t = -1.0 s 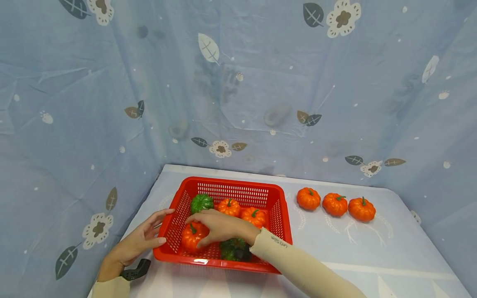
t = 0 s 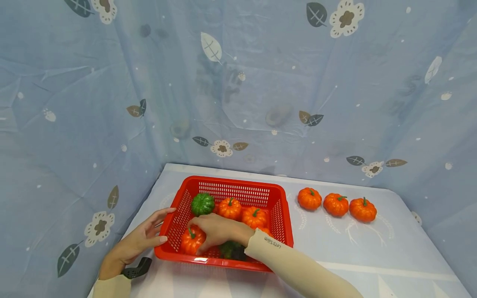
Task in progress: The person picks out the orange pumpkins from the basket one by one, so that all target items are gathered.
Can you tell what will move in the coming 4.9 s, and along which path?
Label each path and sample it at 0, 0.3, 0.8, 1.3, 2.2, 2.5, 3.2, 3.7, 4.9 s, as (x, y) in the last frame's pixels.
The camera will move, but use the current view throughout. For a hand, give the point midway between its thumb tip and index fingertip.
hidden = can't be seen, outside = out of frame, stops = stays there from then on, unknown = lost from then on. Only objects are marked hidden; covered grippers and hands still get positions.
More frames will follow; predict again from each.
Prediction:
orange pumpkin: (193, 241) (193, 235) (197, 222) (215, 211) (250, 204) (263, 203) (289, 205) (302, 205) (317, 223)
right hand: (189, 241) (188, 235) (191, 221) (208, 210) (243, 203) (258, 200) (285, 203) (298, 203) (315, 218)

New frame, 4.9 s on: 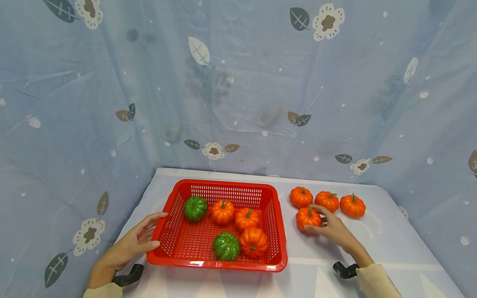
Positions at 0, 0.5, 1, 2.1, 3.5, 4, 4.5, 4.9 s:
right hand: (306, 216) (308, 216) (317, 204) (276, 188) (218, 200) (216, 202) (218, 209) (219, 215)

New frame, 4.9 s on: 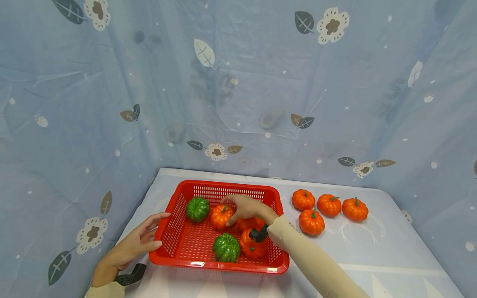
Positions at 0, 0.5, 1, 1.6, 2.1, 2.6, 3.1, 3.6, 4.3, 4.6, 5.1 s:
orange pumpkin: (222, 217) (222, 221) (222, 220) (225, 210) (234, 204) (249, 202) (265, 203) (283, 205) (315, 214) (326, 218) (339, 224)
right hand: (221, 216) (219, 221) (217, 220) (220, 209) (228, 204) (243, 201) (260, 200) (280, 204) (313, 211) (324, 215) (338, 222)

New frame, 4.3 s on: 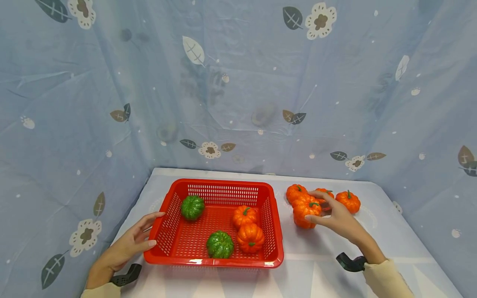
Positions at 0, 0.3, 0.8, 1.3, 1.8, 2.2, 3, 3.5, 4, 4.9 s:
orange pumpkin: (307, 209) (318, 212) (331, 217) stops
right hand: (306, 205) (317, 209) (331, 215) (335, 217) (333, 217) (333, 217) (336, 207) (315, 201) (287, 204) (249, 235)

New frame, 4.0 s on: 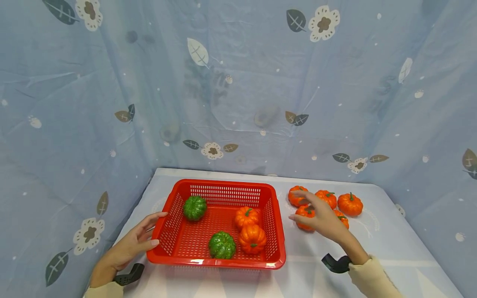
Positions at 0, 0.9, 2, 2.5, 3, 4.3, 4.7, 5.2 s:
orange pumpkin: (253, 239) (253, 239) (246, 247) (245, 243) (250, 234) (293, 215) (312, 219) (334, 224)
right hand: (289, 205) (251, 235) (242, 249) (239, 243) (244, 234) (290, 215) (310, 218) (333, 222)

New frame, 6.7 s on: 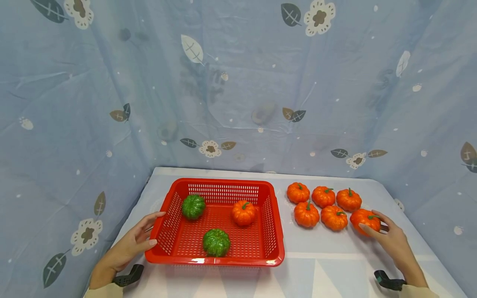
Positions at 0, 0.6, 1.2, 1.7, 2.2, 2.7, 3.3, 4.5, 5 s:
right hand: (368, 217) (363, 218) (366, 213) (352, 200) (315, 193) (272, 190) (238, 196) (232, 213) (232, 217)

